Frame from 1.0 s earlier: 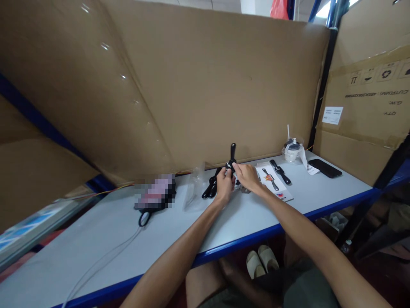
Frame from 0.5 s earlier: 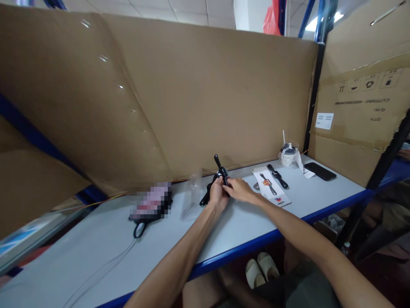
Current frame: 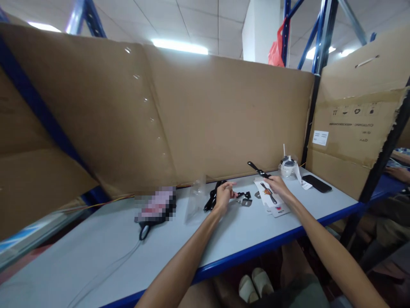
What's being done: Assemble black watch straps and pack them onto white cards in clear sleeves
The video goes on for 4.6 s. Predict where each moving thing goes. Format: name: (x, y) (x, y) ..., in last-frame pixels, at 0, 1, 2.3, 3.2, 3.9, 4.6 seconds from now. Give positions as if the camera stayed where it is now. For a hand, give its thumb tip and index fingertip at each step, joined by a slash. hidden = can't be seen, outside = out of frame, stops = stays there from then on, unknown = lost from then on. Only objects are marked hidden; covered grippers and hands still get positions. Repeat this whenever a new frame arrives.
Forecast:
black smartwatch with strap: (262, 174) (288, 188) stops
black smartwatch with strap: (215, 197) (215, 197) (227, 185) (221, 187) (227, 185) (229, 185)
small grey square film: (258, 195) (258, 195) (258, 195) (243, 219) (245, 241) (247, 194)
left hand: (234, 185)/(237, 184) (247, 195)/(252, 191) (229, 187)/(230, 190) (231, 186)/(230, 188) (227, 182)/(232, 185) (227, 183)/(231, 187)
right hand: (263, 179)/(267, 186) (270, 212)/(266, 206) (277, 206)/(273, 205) (254, 240)/(250, 224) (256, 247)/(249, 247) (248, 188)/(252, 189)

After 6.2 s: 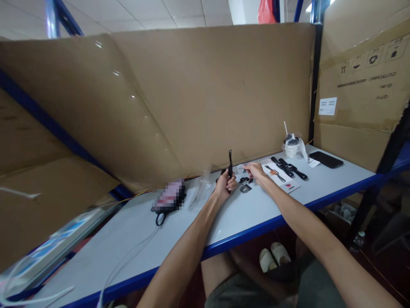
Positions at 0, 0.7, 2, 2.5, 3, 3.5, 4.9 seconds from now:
black smartwatch with strap: (230, 169) (237, 169) (233, 169) (233, 170) (232, 170) (229, 170) (240, 168)
small grey square film: (242, 169) (238, 170) (233, 170) (232, 171) (231, 171) (228, 171) hidden
small black plastic piece: (248, 178) (248, 178) (248, 178) (249, 178) (250, 178) (251, 177) (242, 168)
left hand: (228, 170)/(232, 174) (235, 167)/(238, 177) (235, 169)/(232, 175) (235, 170)/(231, 175) (235, 169)/(232, 175) (232, 170)/(229, 174) (240, 170)/(239, 175)
right hand: (241, 167)/(246, 169) (241, 170)/(242, 171) (249, 174)/(249, 174) (248, 176)/(253, 174) (251, 177)/(253, 175) (256, 172)/(254, 172) (243, 168)/(245, 169)

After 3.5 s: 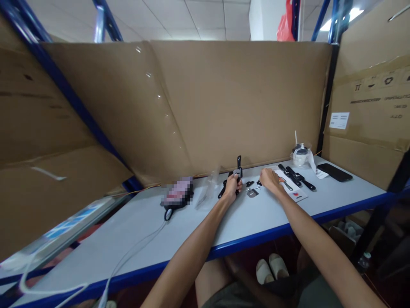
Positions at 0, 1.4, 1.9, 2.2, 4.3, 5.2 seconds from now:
black smartwatch with strap: (238, 173) (249, 172) stops
small black plastic piece: (259, 182) (251, 172) hidden hidden hidden hidden
left hand: (241, 173)/(238, 177) (249, 174)/(247, 179) (252, 174)/(248, 179) (252, 174)/(247, 178) (249, 176)/(250, 176) (250, 177)/(252, 177)
right hand: (264, 177)/(262, 177) (251, 172)/(254, 174) (248, 172)/(249, 175) (247, 172)/(249, 176) (249, 173)/(247, 173) (251, 173)/(246, 172)

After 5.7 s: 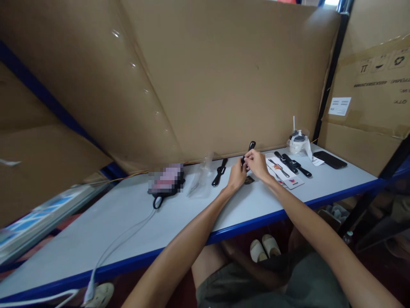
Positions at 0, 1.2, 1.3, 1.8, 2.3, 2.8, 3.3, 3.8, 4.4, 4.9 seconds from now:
left hand: (247, 164)/(247, 163) (250, 167)/(246, 167) (250, 167)/(246, 167) (251, 167)/(246, 167) (250, 168)/(246, 167) (249, 169)/(247, 166) (250, 169)/(248, 166) (246, 160)/(242, 160) (246, 156)/(244, 159) (245, 155)/(244, 154)
right hand: (246, 159)/(244, 158) (244, 158)/(244, 163) (245, 158)/(245, 162) (245, 157)/(247, 163) (244, 158)/(245, 165) (245, 158)/(246, 162) (245, 158)/(247, 162) (252, 150)/(249, 156) (247, 158)/(246, 159) (248, 157)/(246, 158)

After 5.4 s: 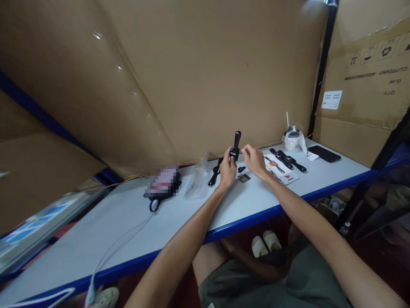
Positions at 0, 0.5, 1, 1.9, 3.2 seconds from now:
right hand: (242, 151)/(241, 154) (239, 153)/(238, 158) (231, 161)/(233, 168) (237, 149)/(242, 156) (242, 150)/(242, 153)

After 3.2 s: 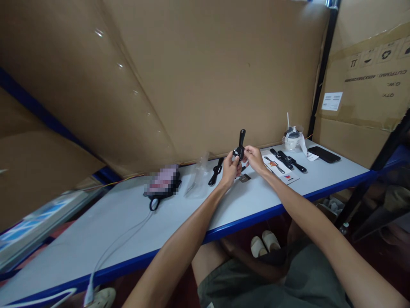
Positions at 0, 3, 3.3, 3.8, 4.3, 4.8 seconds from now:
black smartwatch with strap: (239, 152) (296, 159) stops
black smartwatch with strap: (217, 169) (221, 164) (220, 163) (225, 162) (224, 162) (231, 158)
small grey square film: (245, 178) (245, 178) (245, 178) (245, 178) (246, 177) (240, 160)
left hand: (243, 154)/(240, 156) (225, 164)/(221, 163) (220, 161)/(222, 161) (223, 161)/(228, 162) (225, 162)/(227, 162) (230, 157)/(233, 159)
right hand: (242, 151)/(242, 153) (256, 167)/(257, 168) (241, 172)/(244, 167) (244, 178)/(241, 172) (246, 182)/(248, 176) (239, 158)/(244, 161)

